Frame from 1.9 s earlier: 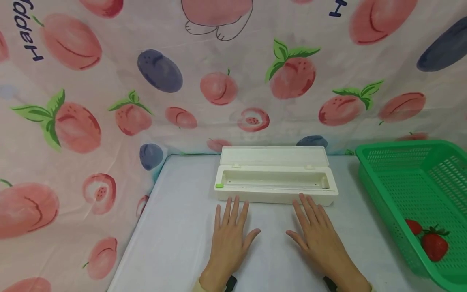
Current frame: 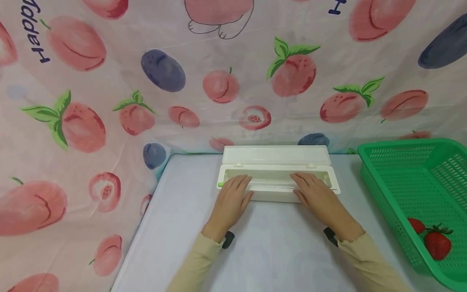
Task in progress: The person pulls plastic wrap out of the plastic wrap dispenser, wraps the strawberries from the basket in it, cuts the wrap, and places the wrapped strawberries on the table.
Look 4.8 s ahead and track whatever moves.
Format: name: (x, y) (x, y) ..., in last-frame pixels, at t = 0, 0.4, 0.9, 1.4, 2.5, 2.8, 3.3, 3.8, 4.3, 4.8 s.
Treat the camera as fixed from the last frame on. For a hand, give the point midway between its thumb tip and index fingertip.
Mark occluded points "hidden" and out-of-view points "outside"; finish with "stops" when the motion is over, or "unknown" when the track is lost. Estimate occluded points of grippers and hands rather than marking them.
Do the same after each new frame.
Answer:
left hand: (253, 184) (257, 180) (259, 179) (259, 187) (260, 185) (257, 184) (252, 180) (243, 178) (241, 175) (239, 172)
right hand: (294, 183) (294, 179) (294, 179) (295, 183) (303, 182) (305, 180) (305, 176) (307, 176) (312, 178) (313, 174)

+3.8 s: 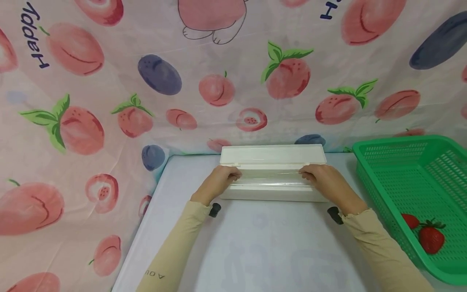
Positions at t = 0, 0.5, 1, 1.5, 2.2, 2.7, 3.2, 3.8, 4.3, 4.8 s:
clear plastic wrap sheet: (271, 176) (272, 175) (272, 174) (272, 171) (273, 168) (273, 168) (273, 167) (274, 165) (274, 163) (274, 161)
left hand: (241, 178) (238, 176) (237, 172) (235, 169) (235, 165) (234, 164) (234, 163) (232, 160) (232, 156) (231, 152)
right hand: (303, 176) (308, 177) (309, 173) (311, 167) (314, 165) (315, 165) (316, 163) (317, 160) (318, 157) (320, 153)

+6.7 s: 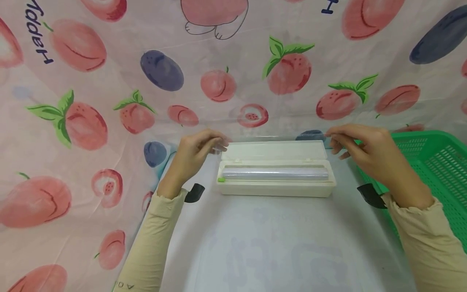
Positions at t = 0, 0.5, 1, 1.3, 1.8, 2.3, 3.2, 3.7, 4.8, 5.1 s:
clear plastic wrap sheet: (277, 152) (276, 151) (276, 156) (276, 159) (276, 169) (276, 181) (275, 206) (274, 214) (276, 220) (277, 221)
left hand: (226, 141) (223, 140) (221, 148) (222, 154) (223, 166) (224, 182) (230, 210) (232, 219) (236, 238) (238, 241)
right hand: (330, 140) (332, 138) (330, 149) (333, 155) (333, 168) (330, 181) (322, 213) (317, 222) (319, 244) (318, 247)

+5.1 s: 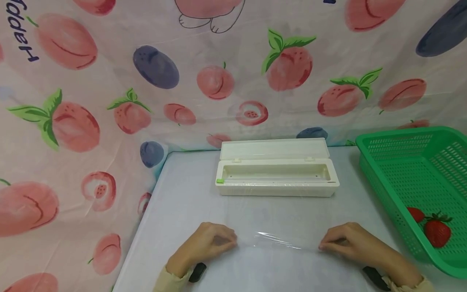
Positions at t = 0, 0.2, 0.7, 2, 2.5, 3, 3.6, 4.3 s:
right hand: (321, 249) (322, 250) (327, 257) (315, 246) (317, 249) (317, 247) (321, 244) (345, 221)

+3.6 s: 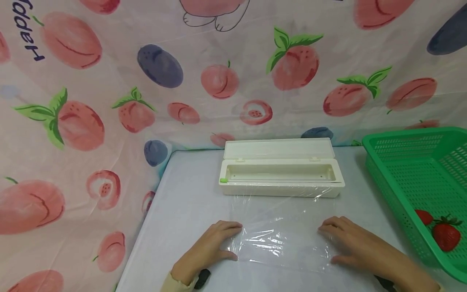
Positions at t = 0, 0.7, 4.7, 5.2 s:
right hand: (325, 246) (350, 223) unknown

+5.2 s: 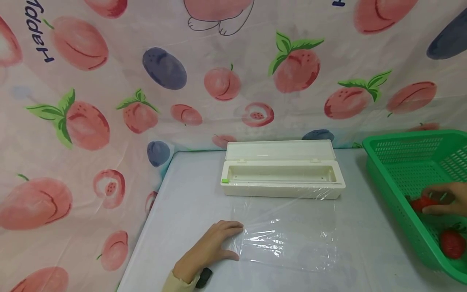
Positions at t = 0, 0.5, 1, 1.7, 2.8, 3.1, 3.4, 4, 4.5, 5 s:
small red strawberry: hidden hidden (422, 179) (387, 180) (323, 201) (307, 206) (298, 210) (281, 227) (270, 241) (273, 247)

